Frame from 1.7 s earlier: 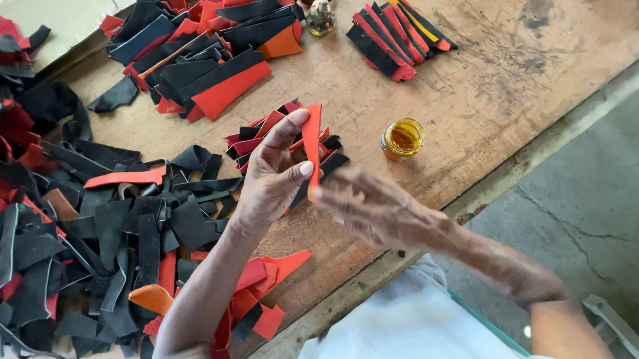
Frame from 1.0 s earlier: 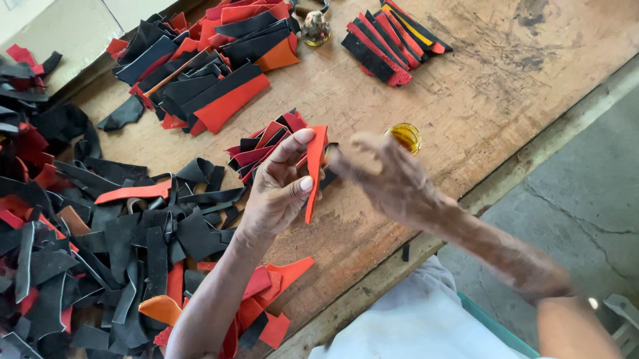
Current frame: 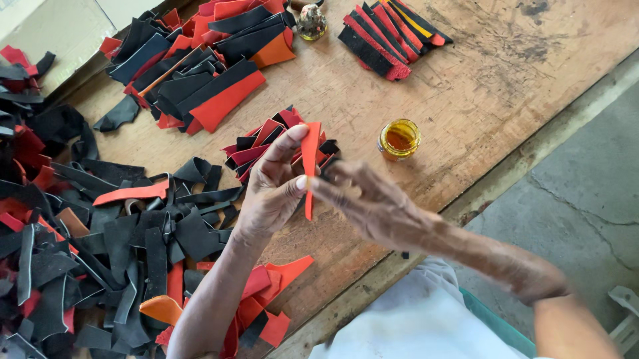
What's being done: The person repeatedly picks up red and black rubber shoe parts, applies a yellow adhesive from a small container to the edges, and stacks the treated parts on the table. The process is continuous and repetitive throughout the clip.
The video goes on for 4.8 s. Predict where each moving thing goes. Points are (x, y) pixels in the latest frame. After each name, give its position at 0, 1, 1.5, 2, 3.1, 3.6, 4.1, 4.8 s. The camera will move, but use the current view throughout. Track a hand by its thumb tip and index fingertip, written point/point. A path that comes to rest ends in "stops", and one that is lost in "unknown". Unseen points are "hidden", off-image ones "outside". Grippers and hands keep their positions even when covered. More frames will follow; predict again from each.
red tapered rubber strip: (310, 165) (371, 76) (365, 76) (365, 75) (364, 57) stops
black wide rubber strip: hidden (346, 156) (346, 156) (346, 156) (346, 156) (348, 178) (331, 171) (331, 182)
left hand: (306, 182)/(303, 129) (366, 85)/(372, 73) (359, 85)/(365, 73) (360, 87)/(367, 73) (330, 179)/(346, 153) (326, 180)/(338, 173) (320, 176)/(318, 131) (318, 184)/(317, 136)
right hand: (340, 202)/(315, 188) (392, 95)/(412, 61) (389, 86)/(408, 57) (385, 84)/(409, 54) (412, 175)/(400, 142) (413, 171)/(407, 148) (424, 178)/(441, 134) (345, 221)/(347, 123)

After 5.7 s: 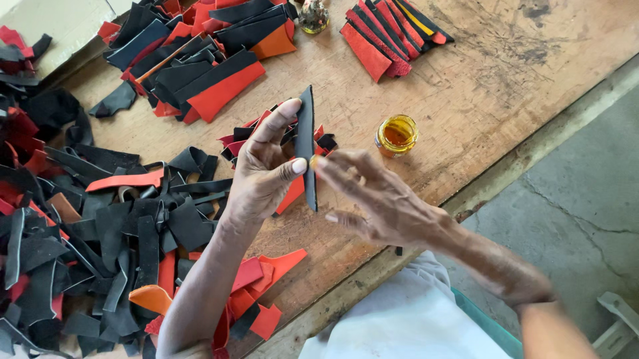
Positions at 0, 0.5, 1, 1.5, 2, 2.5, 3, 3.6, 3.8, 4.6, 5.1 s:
black wide rubber strip: (307, 148) (313, 158) (321, 187) (314, 142) (374, 59) (374, 50) (377, 51) (368, 52) stops
red notched rubber strip: (291, 195) (291, 195) (291, 195) (291, 195) (291, 195) (291, 195) (291, 195) (291, 195) (323, 169) (302, 174) (309, 168)
left hand: (303, 165)/(293, 106) (310, 176)/(302, 113) (313, 206)/(318, 136) (313, 149)/(311, 134) (362, 95)/(376, 78) (351, 78)/(364, 64) (351, 72)/(367, 60) (318, 187)/(318, 170) (304, 191)/(312, 170) (295, 162)/(296, 154) (304, 163)/(307, 147)
right hand: (332, 222)/(322, 172) (342, 170)/(334, 138) (352, 145)/(361, 99) (372, 212)/(376, 174) (395, 100)/(410, 60) (389, 81)/(410, 46) (395, 77)/(418, 37) (411, 176)/(395, 141) (408, 168)/(403, 141) (439, 162)/(469, 115) (344, 207)/(352, 116)

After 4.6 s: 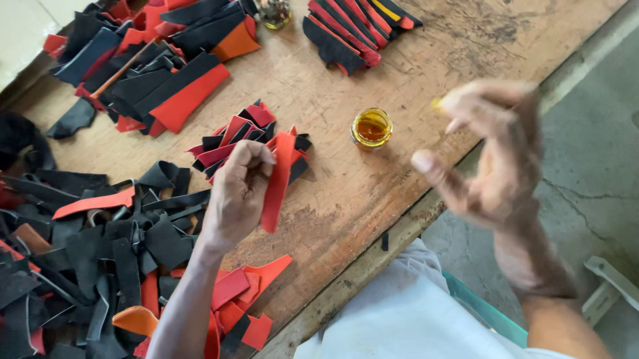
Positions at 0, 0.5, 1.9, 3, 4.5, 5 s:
red notched rubber strip: (278, 182) (283, 177) (260, 163) (303, 199) (345, 49) (331, 49)
left hand: (269, 170)/(269, 162) (278, 171)/(279, 155) (260, 171)/(254, 128) (293, 215)/(290, 157) (316, 87)/(331, 68) (297, 179)/(305, 166)
right hand: (411, 159)/(435, 109) (324, 211)/(319, 119) (312, 235)/(290, 195) (340, 129)/(333, 78) (365, 81)/(384, 43) (394, 181)/(378, 140)

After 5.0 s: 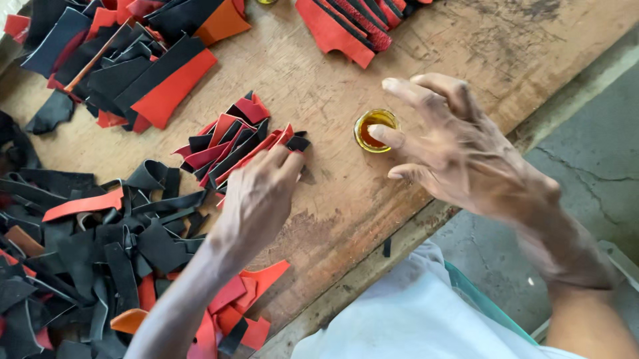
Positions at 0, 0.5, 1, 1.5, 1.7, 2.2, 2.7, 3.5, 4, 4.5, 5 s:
black narrow rubber strip: (290, 183) (299, 185) (283, 204) (288, 225) (286, 220) (251, 181) (240, 172) (272, 225) (322, 154) (328, 37) (331, 37)
left hand: (290, 179)/(297, 165) (274, 205)/(283, 189) (276, 196)/(269, 160) (277, 211)/(273, 164) (272, 210)/(265, 159) (253, 194)/(224, 124) (246, 189)/(212, 118) (270, 243)/(257, 157) (306, 178)/(308, 162) (308, 61)/(317, 39) (311, 59)/(319, 42)
right hand: (394, 179)/(377, 137) (388, 149)/(382, 132) (392, 164)/(407, 130) (315, 240)/(295, 133) (313, 243)/(291, 143) (309, 260)/(277, 202) (300, 259)/(267, 209) (307, 162)/(271, 153) (384, 149)/(410, 23) (363, 73)/(384, 9) (360, 69)/(381, 16)

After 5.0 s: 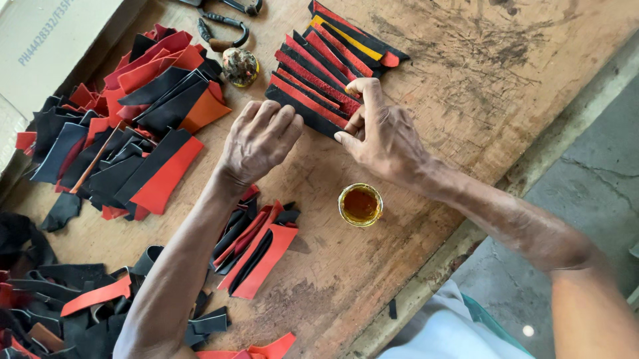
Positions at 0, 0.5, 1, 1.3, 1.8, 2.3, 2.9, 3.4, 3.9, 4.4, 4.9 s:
red flared rubber strip: (267, 261) (267, 261) (267, 261) (273, 252) (267, 255) (265, 314) (253, 315) (233, 291) (248, 313) (274, 340) (312, 163)
left hand: (292, 131)/(296, 118) (289, 128)/(297, 108) (272, 260)/(278, 246) (255, 278)/(263, 253) (262, 260)/(254, 254) (261, 302)/(250, 260) (246, 309)/(234, 264) (233, 292)/(213, 249) (243, 312)/(228, 267) (274, 346)/(238, 298) (322, 192)/(329, 188)
right hand: (340, 136)/(353, 88) (350, 125)/(366, 78) (376, 246)/(352, 208) (373, 221)/(361, 194) (397, 244)/(382, 216) (321, 323)/(294, 249) (299, 321)/(253, 271) (299, 334)/(268, 345) (302, 260)/(257, 275) (334, 219)/(330, 169) (363, 187)/(366, 103)

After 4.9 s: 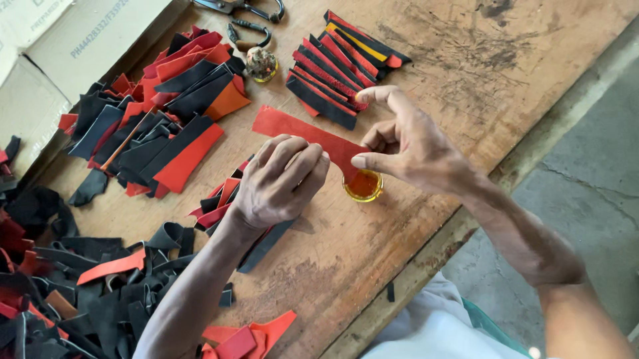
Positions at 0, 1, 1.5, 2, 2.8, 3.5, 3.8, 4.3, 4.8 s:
red flared rubber strip: (312, 137) (319, 117) (307, 111) stops
dark grey curved rubber strip: (264, 247) (264, 247) (264, 247) (264, 247) (273, 241) (264, 268) (257, 285) (255, 296) (222, 280)
left hand: (319, 164)/(324, 157) (302, 135)/(312, 116) (289, 215)/(291, 206) (275, 252)/(274, 239) (272, 253)/(270, 236) (269, 249)/(269, 248) (264, 267)/(259, 237) (260, 273)/(259, 238) (235, 272)/(223, 218)
right hand: (354, 160)/(360, 96) (345, 129)/(357, 90) (389, 206)/(373, 160) (369, 211)/(360, 183) (373, 226)/(361, 192) (354, 249)/(349, 211) (317, 290)/(300, 227) (299, 288)/(272, 216) (298, 305)/(260, 281)

